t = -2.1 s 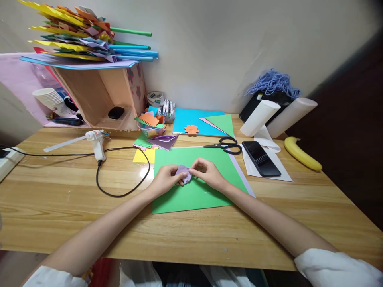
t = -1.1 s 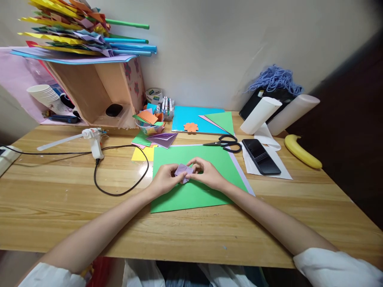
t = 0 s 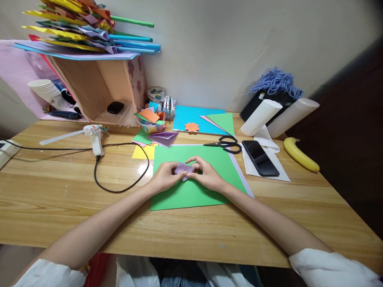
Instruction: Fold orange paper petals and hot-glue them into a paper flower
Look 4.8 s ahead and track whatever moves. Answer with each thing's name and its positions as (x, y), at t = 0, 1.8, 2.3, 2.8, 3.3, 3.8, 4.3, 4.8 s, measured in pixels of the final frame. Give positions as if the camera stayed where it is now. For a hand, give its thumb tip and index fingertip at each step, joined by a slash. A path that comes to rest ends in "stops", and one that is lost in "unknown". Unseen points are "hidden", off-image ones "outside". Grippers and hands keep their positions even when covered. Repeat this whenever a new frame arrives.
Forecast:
small folded purple paper petal: (184, 170) (190, 138) stops
light purple paper square: (165, 138) (165, 138) (168, 139) (177, 135) (181, 159) (182, 161) (184, 166) (185, 166)
left hand: (187, 173)/(184, 175) (164, 151)/(165, 143) (163, 148)/(164, 135) (168, 154)/(170, 139) (181, 163)/(171, 148) (183, 168)/(185, 162) (181, 158)/(184, 164) (186, 165)/(184, 166)

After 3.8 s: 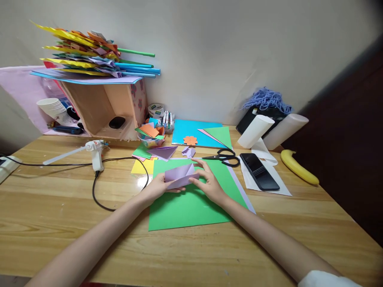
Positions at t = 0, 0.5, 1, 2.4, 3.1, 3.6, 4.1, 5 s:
light purple paper square: (181, 176) (183, 182) (184, 182) (185, 193) (181, 184) stops
left hand: (182, 183)/(185, 177) (180, 174)/(183, 179) (185, 181)/(183, 181) (185, 186)/(177, 196) (181, 178)/(181, 184) (181, 177)/(179, 187) (181, 178)/(178, 188) (182, 179)/(179, 180)
right hand: (190, 179)/(192, 181) (190, 179)/(196, 183) (191, 177)/(196, 179) (192, 175)/(196, 175) (196, 169)/(192, 169) (186, 182)/(187, 184) (185, 183)/(186, 184) (187, 177)/(192, 183)

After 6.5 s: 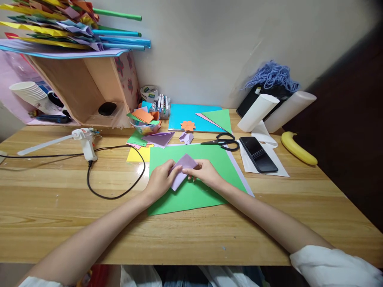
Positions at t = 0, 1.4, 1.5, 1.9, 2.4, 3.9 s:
light purple paper square: (183, 171) (180, 167) (180, 165) (181, 166) (182, 163) (189, 156)
left hand: (181, 167)/(174, 175) (181, 165)/(179, 173) (182, 167)/(181, 174) stops
right hand: (182, 171)/(185, 172) (184, 167)/(188, 177) (184, 167)/(188, 177) (183, 169)/(188, 179) (184, 168)/(188, 178) (186, 166)/(192, 177)

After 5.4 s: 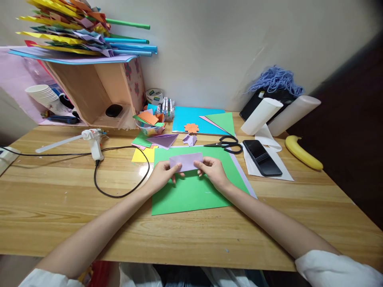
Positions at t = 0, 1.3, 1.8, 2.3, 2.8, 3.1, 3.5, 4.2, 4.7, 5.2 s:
light purple paper square: (186, 162) (190, 168) (188, 166) (183, 163) (187, 172) (187, 166) (185, 167) (188, 163) (189, 162) (186, 156)
left hand: (183, 164)/(182, 172) (184, 169)/(180, 179) (184, 165)/(177, 176) (180, 162)/(173, 172) (186, 170)/(177, 180) (185, 166)/(181, 168) (189, 175)/(186, 173) (178, 172)/(177, 168) (175, 159)/(173, 152) (173, 163)/(177, 156)
right hand: (194, 162)/(198, 168) (183, 180)/(183, 182) (185, 173)/(185, 179) (195, 159)/(194, 165) (189, 172)/(189, 172) (193, 163)/(194, 169) (192, 164)/(193, 171) (194, 161)/(196, 169) (195, 160)/(197, 167) (193, 163)/(195, 155)

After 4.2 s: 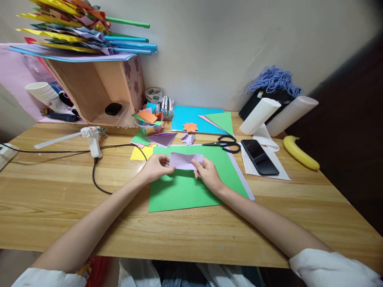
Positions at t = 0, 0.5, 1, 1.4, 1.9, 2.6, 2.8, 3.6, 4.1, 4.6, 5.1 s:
left hand: (176, 170)/(175, 166) (173, 157)/(171, 151) (171, 161)/(175, 154) (175, 168)/(179, 168) (181, 187)/(187, 164) (183, 179)/(186, 170) (179, 169)/(178, 172) (176, 166)/(168, 171) (175, 165)/(168, 170) (178, 167)/(181, 164) (182, 169)/(185, 167)
right hand: (192, 160)/(194, 168) (193, 158)/(195, 165) (191, 162)/(193, 154) (191, 166)/(187, 164) (198, 162)/(192, 169) (195, 169)/(190, 173) (193, 166)/(194, 168) (190, 163)/(196, 166) (189, 163)/(195, 167) (191, 162)/(196, 165) (193, 161)/(196, 164)

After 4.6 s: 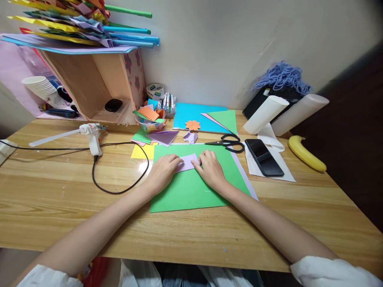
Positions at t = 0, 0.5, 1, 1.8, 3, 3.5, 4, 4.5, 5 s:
left hand: (179, 166)/(182, 163) (183, 168)/(186, 166) (187, 168)/(186, 165) (177, 172)/(185, 162) (186, 174)/(187, 163) (186, 173)/(185, 167) (185, 170)/(184, 171) (184, 169)/(184, 170) (176, 163)/(176, 165)
right hand: (193, 161)/(198, 165) (195, 160)/(198, 164) (195, 160)/(198, 163) (193, 168)/(187, 171) (195, 170)/(190, 163) (191, 170)/(188, 170) (190, 171)/(187, 171) (193, 168)/(194, 170) (200, 159)/(198, 159)

